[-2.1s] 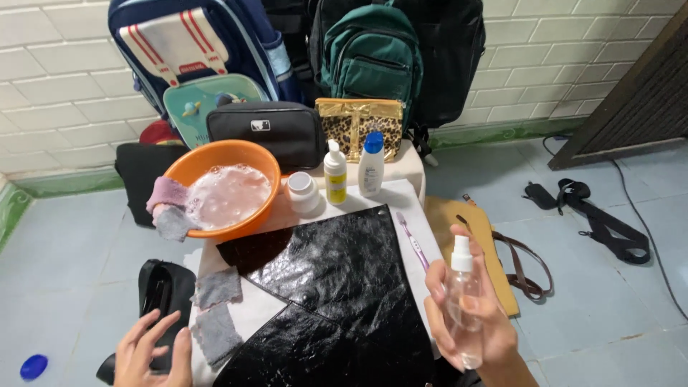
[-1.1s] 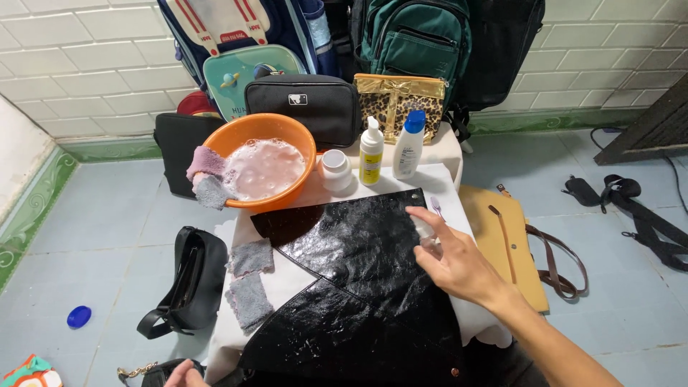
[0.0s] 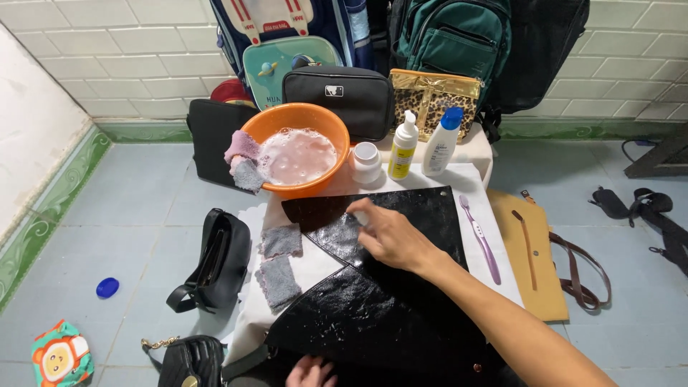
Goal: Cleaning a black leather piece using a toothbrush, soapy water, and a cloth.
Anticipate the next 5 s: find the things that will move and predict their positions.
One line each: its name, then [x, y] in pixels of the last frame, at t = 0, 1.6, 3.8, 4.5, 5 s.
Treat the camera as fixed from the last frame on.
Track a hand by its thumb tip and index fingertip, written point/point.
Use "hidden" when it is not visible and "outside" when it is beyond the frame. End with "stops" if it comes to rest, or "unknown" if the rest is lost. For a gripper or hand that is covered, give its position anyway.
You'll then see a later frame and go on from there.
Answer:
small clear spray bottle: [367, 224] [440, 351] [473, 160] stops
purple and white toothbrush: [479, 236] [479, 236] [502, 232] [483, 239] [493, 239]
left hand: [321, 366]/[316, 352] [342, 373]/[316, 354] [270, 341]/[264, 329] [258, 348]/[248, 335] [270, 343]/[267, 330]
right hand: [364, 231]/[354, 208] [431, 366]/[420, 320] [500, 250]/[507, 241] [494, 260]/[498, 251] [500, 264]/[506, 255]

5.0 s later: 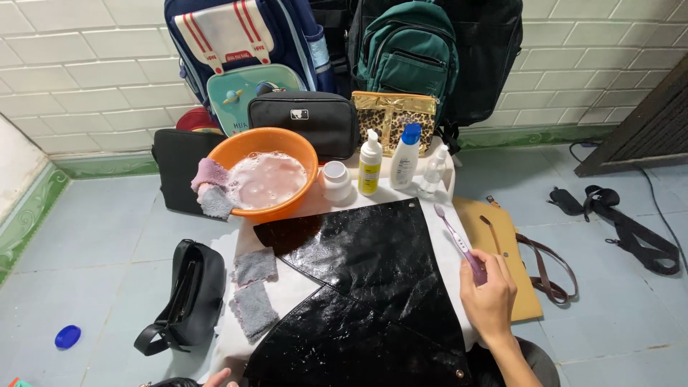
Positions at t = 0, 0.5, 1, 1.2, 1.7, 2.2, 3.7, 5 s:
small gray cloth: [253, 310] [253, 310] [253, 310] [258, 302] [267, 310] [364, 220] [401, 213] [334, 253]
left hand: [251, 371]/[247, 357] [276, 366]/[271, 354] [251, 325]/[239, 307] [260, 312]/[236, 297] [262, 315]/[260, 310] [299, 334]/[292, 313] [306, 337]/[301, 319] [309, 335]/[302, 311]
right hand: [466, 264]/[471, 254] [466, 261]/[469, 247] [464, 264]/[469, 250] [466, 263]/[471, 250] [371, 337]/[364, 298] [358, 242]/[355, 221] [414, 240]/[399, 213] [355, 275]/[329, 261]

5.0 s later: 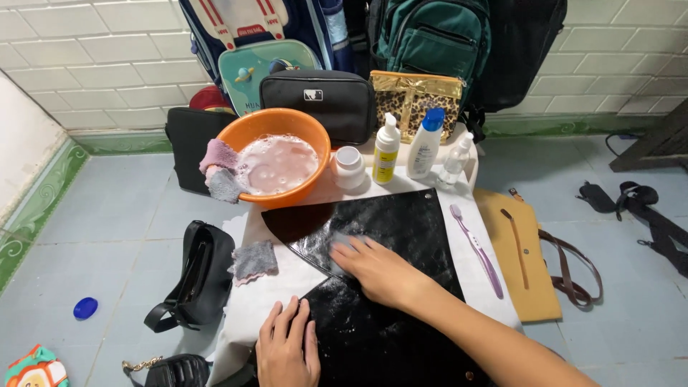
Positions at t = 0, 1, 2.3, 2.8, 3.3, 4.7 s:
small gray cloth: [344, 245] [436, 247] [306, 321] [367, 342] [353, 360] [301, 336]
left hand: [313, 330]/[308, 305] [316, 329]/[313, 298] [245, 384]/[273, 353] [266, 381]/[292, 361] [307, 380]/[338, 363] [342, 377]/[360, 375]
right hand: [364, 272]/[338, 255] [444, 288]/[423, 252] [305, 369]/[286, 332] outside/[345, 350] outside/[347, 372] [322, 364]/[294, 345]

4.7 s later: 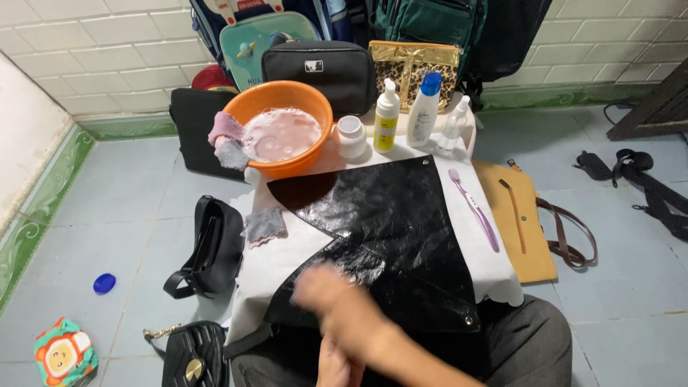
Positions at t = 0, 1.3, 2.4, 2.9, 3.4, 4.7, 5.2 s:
small gray cloth: [312, 282] [458, 302] [370, 228] hidden hidden hidden hidden
left hand: [350, 324]/[366, 323] [426, 317]/[451, 308] [437, 322]/[460, 329] unknown
right hand: [331, 306]/[305, 290] [466, 338]/[450, 312] [376, 251]/[356, 234] [333, 175]/[336, 180] [292, 205]/[283, 202] [423, 172]/[409, 161] [419, 205]/[405, 192]

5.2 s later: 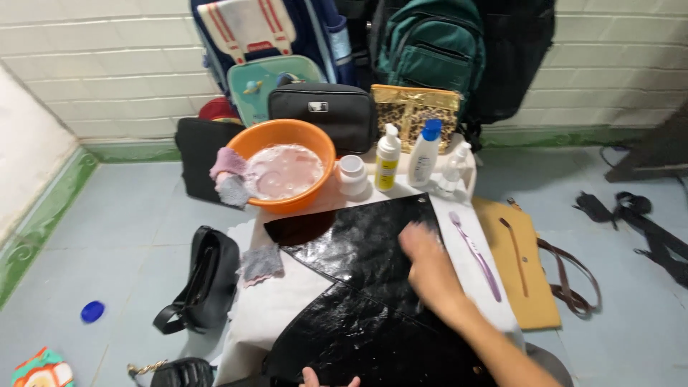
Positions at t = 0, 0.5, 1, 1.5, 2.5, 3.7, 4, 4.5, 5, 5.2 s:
small gray cloth: hidden [376, 313] [388, 303] [415, 260] [420, 256] [405, 262] [401, 235] [374, 298] [357, 311] [346, 313]
right hand: [413, 254]/[399, 239] [403, 360]/[369, 330] [409, 337]/[385, 305] [427, 268]/[418, 244] [468, 245]/[429, 230] [417, 292]/[392, 265] [404, 256]/[388, 243] [379, 307]/[367, 289] [367, 310]/[366, 292] [352, 299]/[349, 286]

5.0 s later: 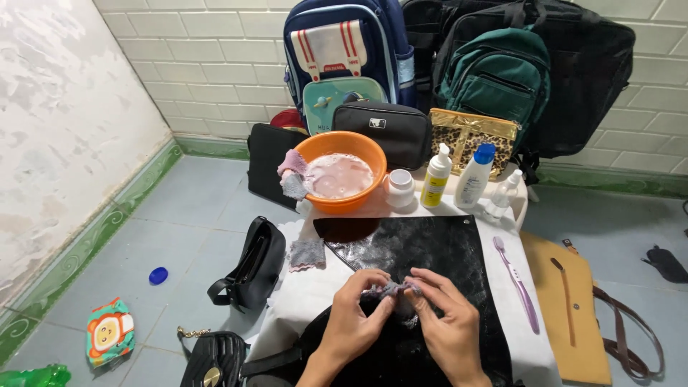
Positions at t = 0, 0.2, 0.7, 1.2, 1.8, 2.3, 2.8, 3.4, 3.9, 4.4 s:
small gray cloth: [396, 297] [385, 296] [349, 311] [304, 297] [296, 282] [290, 284] stops
white bottle with blue cap: [474, 177] [474, 177] [474, 177] [474, 177] [474, 177] [474, 177] [478, 169] [465, 238] [406, 266] [388, 299]
left hand: [390, 302]/[386, 287] [365, 295]/[371, 271] [335, 301]/[330, 271] [288, 291]/[293, 296] [292, 282]/[286, 272] [470, 199]/[464, 171] [491, 181]/[478, 165] [482, 265]/[480, 226] [423, 300]/[425, 246] [372, 314]/[374, 275]
right hand: [405, 296]/[407, 281] [393, 283]/[392, 273] [357, 317]/[349, 276] [318, 276]/[325, 276] [550, 304]/[555, 294] [525, 300]/[547, 289] [535, 302]/[554, 290] [499, 262]/[498, 212] [439, 269]/[433, 239] [430, 308]/[428, 292]

